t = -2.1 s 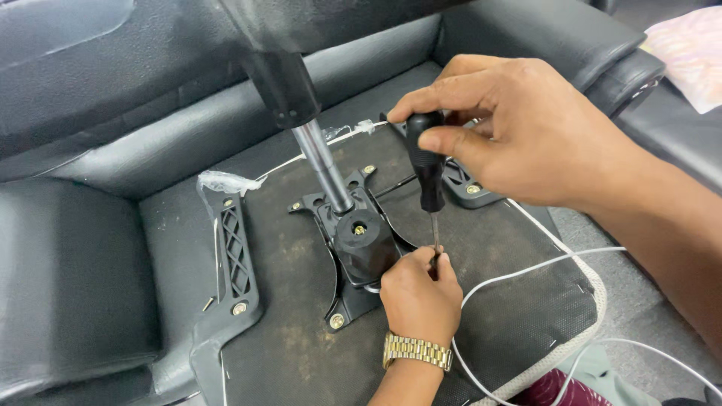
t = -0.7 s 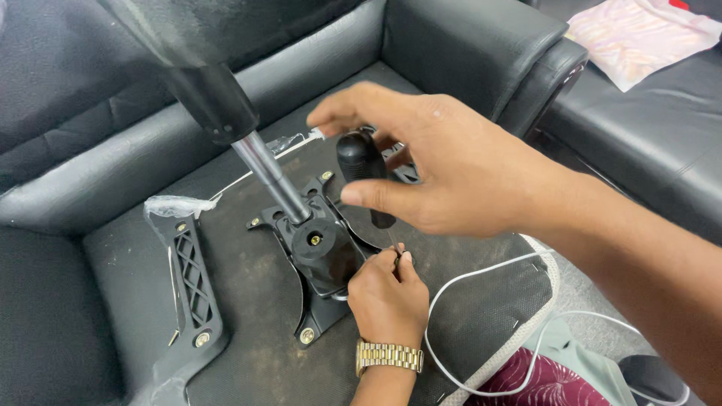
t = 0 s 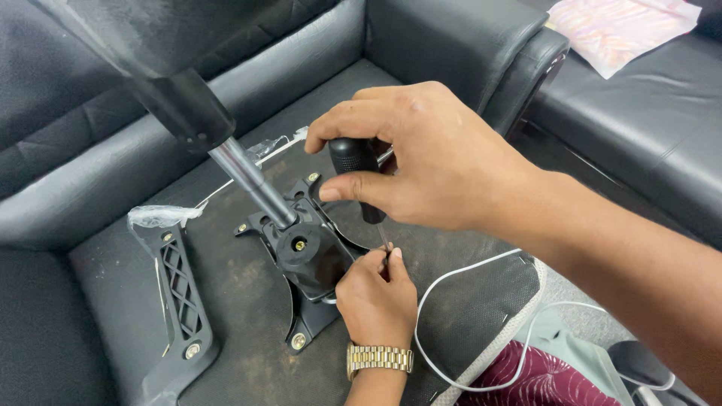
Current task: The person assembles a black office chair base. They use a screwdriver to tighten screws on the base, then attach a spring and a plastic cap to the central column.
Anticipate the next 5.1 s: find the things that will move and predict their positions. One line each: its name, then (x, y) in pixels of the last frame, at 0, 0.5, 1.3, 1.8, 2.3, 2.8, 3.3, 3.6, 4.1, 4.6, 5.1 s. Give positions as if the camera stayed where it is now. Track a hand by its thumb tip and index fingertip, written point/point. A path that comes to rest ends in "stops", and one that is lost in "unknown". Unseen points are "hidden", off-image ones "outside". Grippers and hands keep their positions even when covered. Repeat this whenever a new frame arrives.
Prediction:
black-handled screwdriver: (363, 187) (356, 194) (357, 193) (347, 189) (362, 182) (349, 184) (355, 184) (352, 195) (337, 192) (338, 183) (354, 175)
right hand: (326, 195)/(307, 144) (332, 204)/(319, 146) (324, 206)/(324, 140) (319, 216)/(300, 158) (342, 208)/(302, 156) (319, 215)/(300, 150) (327, 208)/(317, 146) (321, 221)/(287, 167) (312, 221)/(303, 161) (305, 205)/(308, 156) (321, 195)/(337, 130)

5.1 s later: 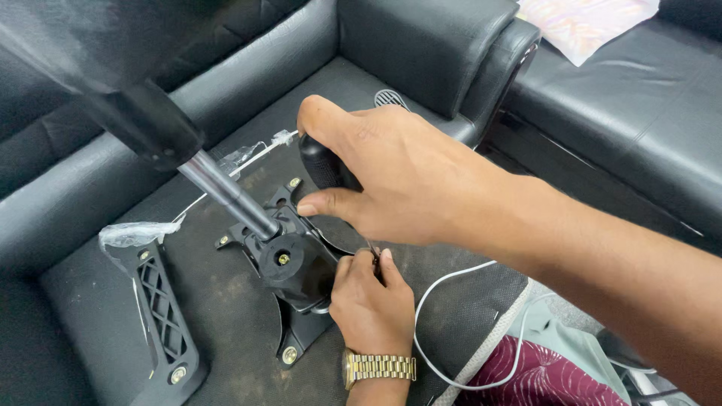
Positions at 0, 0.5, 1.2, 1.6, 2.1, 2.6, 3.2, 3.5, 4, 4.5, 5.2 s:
black-handled screwdriver: (338, 184) (341, 184) (325, 209) (338, 200) (343, 205) (343, 197) (345, 202) (345, 193) (350, 181) (359, 191) (338, 210)
right hand: (304, 207)/(317, 137) (306, 212)/(303, 148) (314, 222)/(285, 152) (299, 220)/(272, 138) (315, 209)/(275, 163) (312, 221)/(312, 162) (306, 228)/(310, 172) (313, 219)/(314, 169) (323, 205)/(322, 133) (321, 217)/(332, 157) (327, 245)/(277, 191)

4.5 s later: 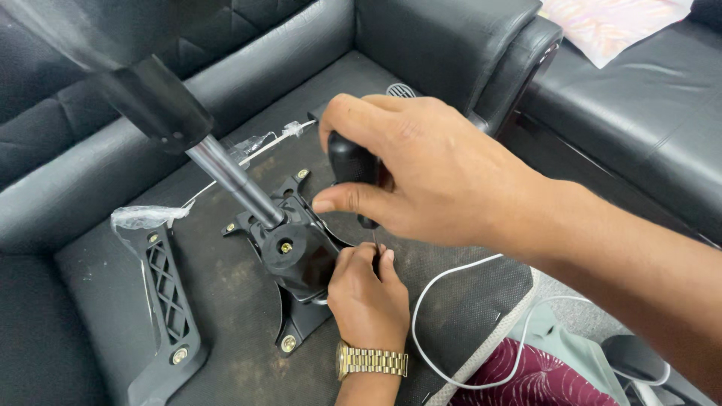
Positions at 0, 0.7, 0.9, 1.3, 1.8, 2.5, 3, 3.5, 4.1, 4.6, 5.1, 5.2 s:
black-handled screwdriver: (361, 186) (338, 203) (353, 186) (355, 184) (349, 191) (324, 205) (323, 196) (349, 183) (338, 186) (343, 189) (352, 181) (347, 184)
right hand: (322, 210)/(336, 151) (326, 237)/(278, 182) (330, 201)/(329, 154) (340, 199)/(320, 140) (333, 193)/(295, 137) (311, 230)/(270, 155) (298, 212)/(260, 139) (313, 195)/(315, 140) (294, 186)/(275, 120) (325, 179)/(293, 129) (311, 189)/(308, 130) (309, 190)/(303, 121)

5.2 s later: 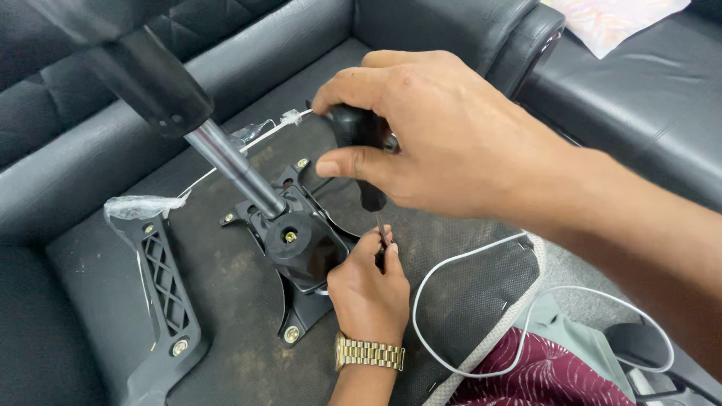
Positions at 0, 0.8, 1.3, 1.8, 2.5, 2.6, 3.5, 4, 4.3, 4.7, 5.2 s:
black-handled screwdriver: (365, 165) (364, 169) (364, 173) (378, 171) (368, 193) (376, 184) (380, 173) (388, 174) (371, 176) (383, 175) (374, 176)
left hand: (392, 244)/(386, 229) (379, 293)/(367, 264) (383, 275)/(367, 251) (391, 199)/(379, 206) (391, 199)/(373, 187) (399, 195)/(381, 188) (410, 202)/(388, 196) (405, 203)/(387, 186) (410, 193)/(384, 166) (396, 204)/(378, 186) (397, 200)/(377, 180)
right hand: (327, 170)/(320, 98) (327, 146)/(341, 114) (317, 156)/(354, 131) (348, 155)/(318, 120) (356, 185)/(364, 149) (348, 175)/(328, 138) (356, 154)/(325, 113) (366, 162)/(351, 128) (350, 159)/(334, 112) (356, 162)/(333, 114) (364, 156)/(343, 113)

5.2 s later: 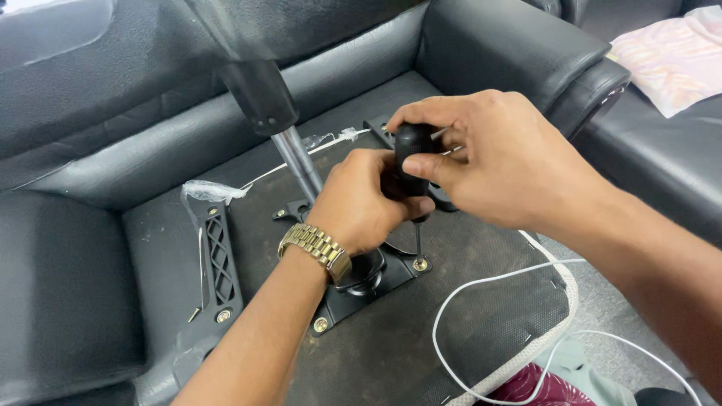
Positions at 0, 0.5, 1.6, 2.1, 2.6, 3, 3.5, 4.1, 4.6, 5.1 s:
black-handled screwdriver: (414, 183) (410, 185) (400, 204) (398, 203) (398, 200) (408, 194) (409, 205) (418, 197) (408, 197) (423, 202)
left hand: (431, 207)/(415, 188) (436, 204)/(420, 192) (431, 209)/(412, 202) (428, 211)/(408, 217) (417, 211)/(407, 205) (427, 229)/(410, 225) (398, 327)/(390, 287) (403, 332)/(391, 294) (421, 225)/(409, 199) (441, 206)/(434, 210)
right hand: (409, 164)/(396, 125) (404, 172)/(393, 135) (351, 92)/(372, 123) (329, 136)/(359, 160) (323, 111)/(346, 135) (351, 140)/(386, 169) (345, 138)/(383, 178) (378, 104)/(391, 154) (355, 126)/(372, 169) (367, 132)/(397, 154)

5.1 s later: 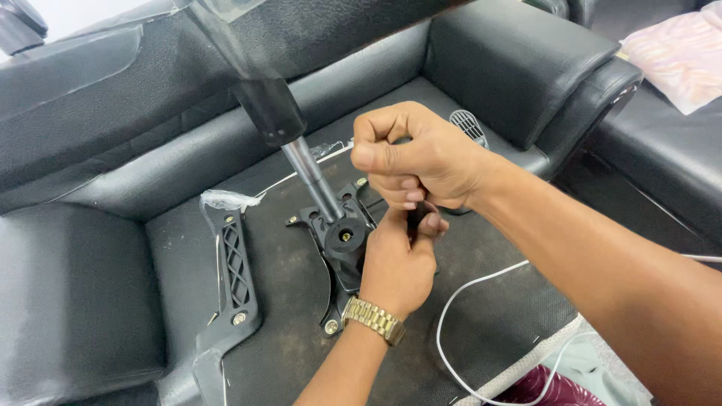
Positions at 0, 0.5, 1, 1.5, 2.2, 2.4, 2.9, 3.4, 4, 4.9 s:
black-handled screwdriver: (415, 212) (415, 203) (425, 200) (417, 215) (418, 211) (412, 209) (415, 171) (415, 134) (465, 129) (445, 213)
black plastic tension knob: (347, 244) (347, 244) (347, 244) (347, 244) (347, 244) (332, 248) (330, 243) stops
left hand: (435, 214)/(429, 218) (444, 205)/(420, 203) (443, 324)/(422, 283) (442, 321)/(416, 277) (356, 275)/(336, 250) (347, 260)/(323, 241) (347, 255)/(308, 226) (346, 256)/(312, 235) (367, 237)/(347, 219) (363, 244)/(353, 232)
right hand: (353, 149)/(384, 168) (356, 126)/(388, 155) (379, 124)/(412, 152) (377, 133)/(411, 169) (382, 133)/(410, 173) (377, 135)/(406, 167) (437, 94)/(456, 134) (502, 48)/(508, 90) (530, 24)/(533, 72) (380, 148)/(412, 170)

